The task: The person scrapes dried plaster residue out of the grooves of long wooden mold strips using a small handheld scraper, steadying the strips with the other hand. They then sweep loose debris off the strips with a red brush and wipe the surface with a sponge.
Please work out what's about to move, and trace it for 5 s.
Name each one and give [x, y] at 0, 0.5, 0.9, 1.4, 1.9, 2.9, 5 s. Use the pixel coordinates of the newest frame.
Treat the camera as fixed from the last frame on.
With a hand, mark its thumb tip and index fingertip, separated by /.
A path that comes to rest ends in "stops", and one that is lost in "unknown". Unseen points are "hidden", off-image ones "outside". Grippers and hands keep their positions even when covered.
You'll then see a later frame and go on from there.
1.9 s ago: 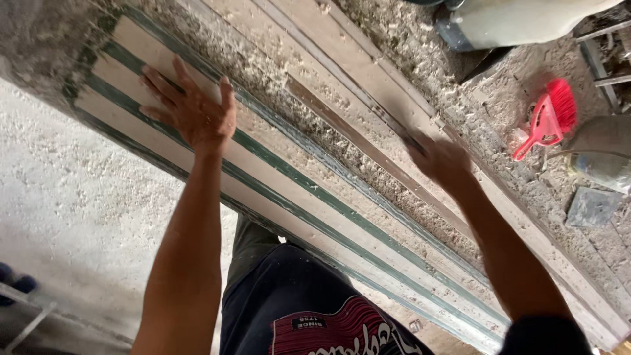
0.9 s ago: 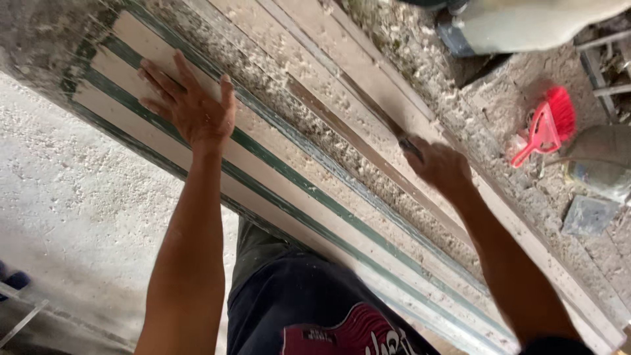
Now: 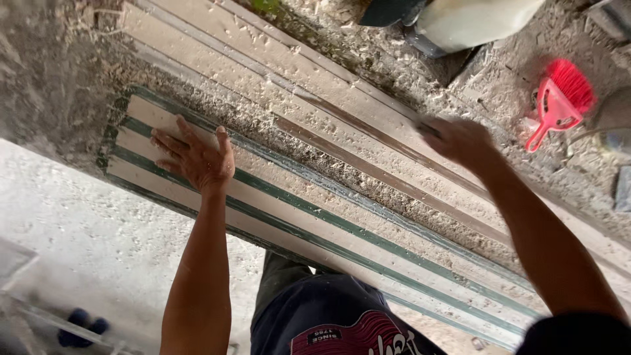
small metal scraper with red-tipped handle: [430, 130] [450, 152] [401, 110] [326, 65] [315, 55] [367, 90] [291, 304]
left hand: [222, 129]/[174, 118] [218, 129]/[173, 120] [220, 130]/[175, 120] [223, 132]/[178, 120] [226, 133]/[181, 121] [235, 131]/[189, 119] unknown
right hand: [421, 135]/[417, 122] [438, 154]/[435, 135] [391, 117]/[388, 96] [321, 73]/[332, 64] [306, 59]/[329, 62] [350, 94]/[351, 76] [288, 300]/[279, 305]

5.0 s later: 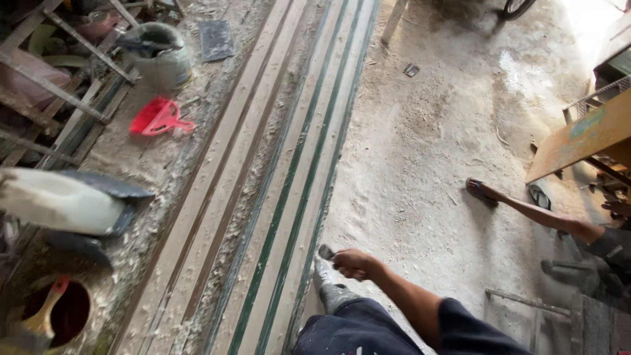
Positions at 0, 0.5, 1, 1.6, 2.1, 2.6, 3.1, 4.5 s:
small metal scraper with red-tipped handle: [329, 254] [248, 258] [211, 190] [204, 190] [169, 226] [160, 244] [143, 272] [112, 348]
right hand: [327, 258]/[332, 265] [241, 262]/[237, 250] [215, 190]/[207, 196] [205, 196]/[198, 202] [169, 233]/[157, 254] [160, 250]/[149, 268] [141, 278]/[135, 289] [112, 343]/[111, 346]

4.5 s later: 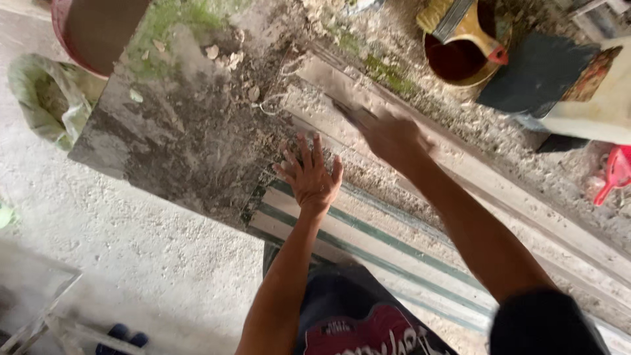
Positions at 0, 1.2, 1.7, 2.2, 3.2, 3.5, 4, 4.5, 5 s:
small metal scraper with red-tipped handle: [357, 118] [354, 111] [329, 93] [369, 131] [460, 159] [368, 83] [375, 87] [373, 85] [361, 80]
left hand: [337, 159]/[316, 135] [341, 156]/[320, 132] [339, 155]/[319, 131] [337, 156]/[316, 133] [324, 158]/[300, 135] [326, 155]/[303, 131] [332, 155]/[308, 130] stops
right hand: [365, 125]/[357, 114] [349, 111]/[349, 100] [332, 101]/[332, 86] [374, 138]/[361, 117] [459, 165]/[458, 153] [367, 86]/[366, 73] [371, 89]/[363, 72] [371, 90]/[365, 75] [359, 82]/[358, 71]

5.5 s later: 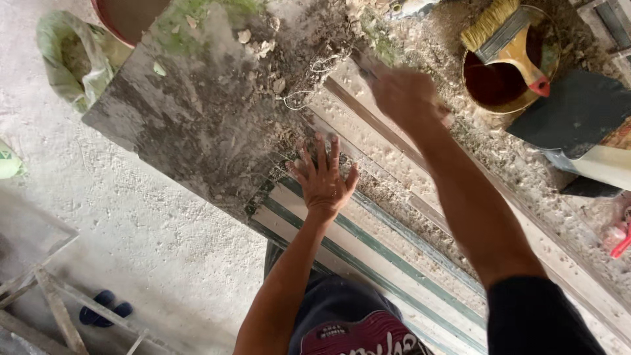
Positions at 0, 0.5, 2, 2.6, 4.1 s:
small metal scraper with red-tipped handle: [369, 73] [357, 62] [469, 249] [418, 200] [364, 154]
left hand: [354, 165]/[335, 137] [356, 166]/[336, 137] [346, 165]/[327, 143] [339, 155]/[322, 138] [337, 185]/[294, 133]
right hand: [367, 73]/[372, 65] [370, 73]/[377, 73] [461, 253]/[466, 233] [416, 206]/[404, 182] [372, 169]/[365, 151]

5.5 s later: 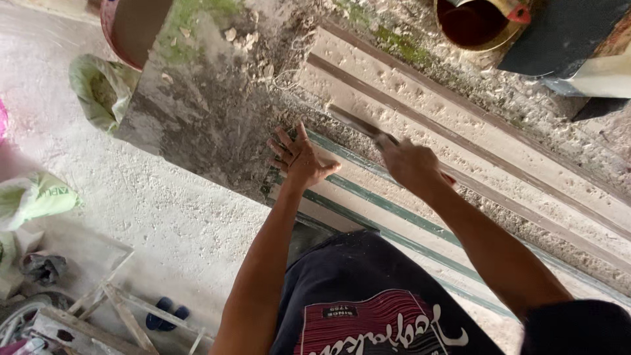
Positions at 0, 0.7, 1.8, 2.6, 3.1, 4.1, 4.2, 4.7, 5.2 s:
small metal scraper with red-tipped handle: [387, 143] [333, 106] [312, 90] [300, 94] [413, 162] [521, 248] [530, 268] [410, 296] [429, 325]
left hand: [341, 166]/[296, 125] [344, 165]/[298, 121] [343, 161]/[298, 117] [341, 164]/[297, 120] [337, 170]/[292, 127] [325, 167]/[276, 122] [321, 167]/[276, 124] [292, 179]/[283, 180] [285, 175]/[273, 185]
right hand: [382, 146]/[375, 133] [335, 111]/[328, 101] [320, 110]/[318, 92] [306, 114]/[302, 97] [410, 170]/[404, 154] [521, 249]/[517, 250] [533, 274]/[533, 270] [419, 287]/[421, 288] [438, 308]/[436, 297]

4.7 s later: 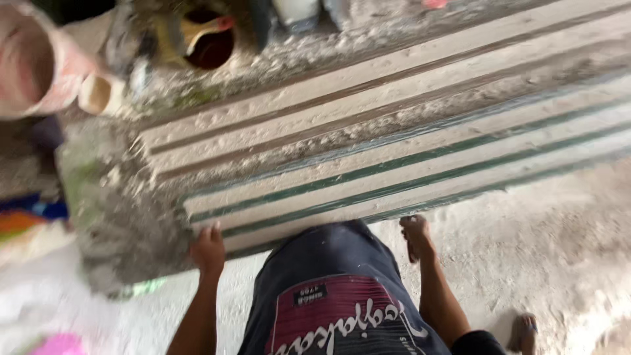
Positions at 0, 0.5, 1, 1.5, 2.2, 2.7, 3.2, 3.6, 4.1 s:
small metal scraper with red-tipped handle: [411, 237] [445, 248] [393, 180] [374, 24] outside hidden hidden hidden hidden
red hand brush with dustpan: [435, 3] [435, 3] [435, 3] [435, 3] outside [391, 81] [195, 225] [233, 192] [327, 151]
left hand: [215, 221]/[214, 227] [213, 222]/[215, 236] [232, 208]/[224, 191] [279, 205]/[244, 188] [278, 210]/[239, 196] [247, 204]/[234, 195] [176, 233]/[176, 231] [186, 240]/[191, 242] [181, 237]/[181, 235]
right hand: [405, 223]/[408, 223] [430, 226]/[428, 219] [383, 192]/[386, 184] [367, 35]/[371, 19] outside [434, 77]/[417, 60] [223, 216]/[225, 213] [257, 201]/[256, 190] [336, 172]/[339, 161]

